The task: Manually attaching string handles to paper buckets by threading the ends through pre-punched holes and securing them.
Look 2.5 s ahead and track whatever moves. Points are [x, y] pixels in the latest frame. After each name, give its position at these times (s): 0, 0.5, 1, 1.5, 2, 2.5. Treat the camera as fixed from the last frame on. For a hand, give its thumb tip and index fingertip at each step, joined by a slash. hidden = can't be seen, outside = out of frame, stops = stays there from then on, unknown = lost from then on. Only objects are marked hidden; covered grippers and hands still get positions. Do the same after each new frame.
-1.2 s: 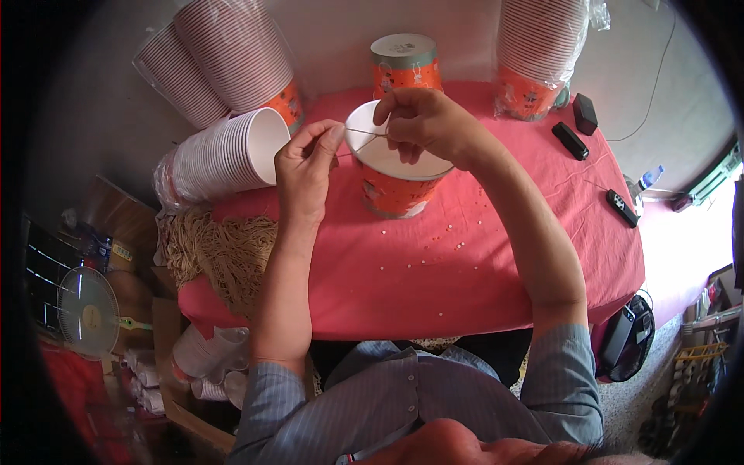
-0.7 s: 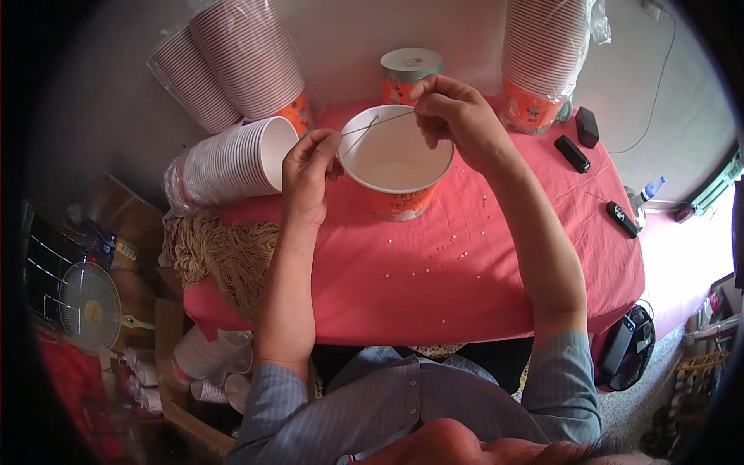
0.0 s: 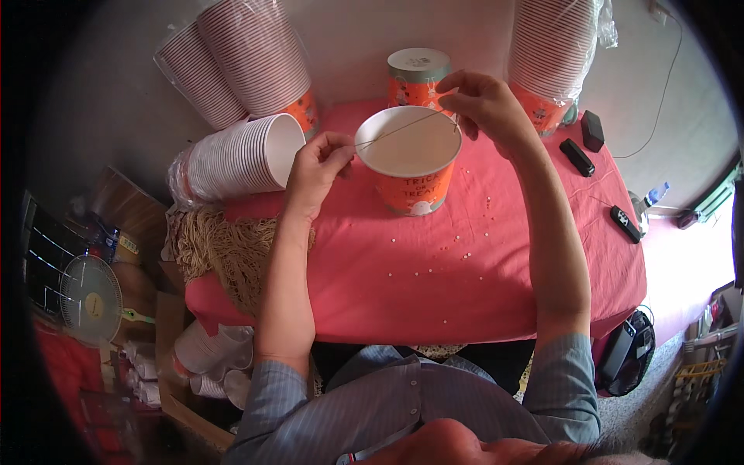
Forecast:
orange paper bucket with white interior: [409, 159] [417, 161] [441, 166] [444, 168] [447, 170] [448, 173]
thin tan string handle: [398, 129] [390, 120] [400, 132] [398, 155] [411, 153] [402, 135]
left hand: [351, 147]/[353, 145] [347, 140]/[354, 139] [368, 146]/[375, 148] [382, 155]/[389, 154] [391, 159]/[398, 158] [399, 151]/[401, 139]
right hand: [442, 102]/[439, 96] [437, 105]/[436, 108] [420, 102]/[415, 90] [416, 144]/[406, 133] [419, 141]/[420, 145] [402, 128]/[407, 134]

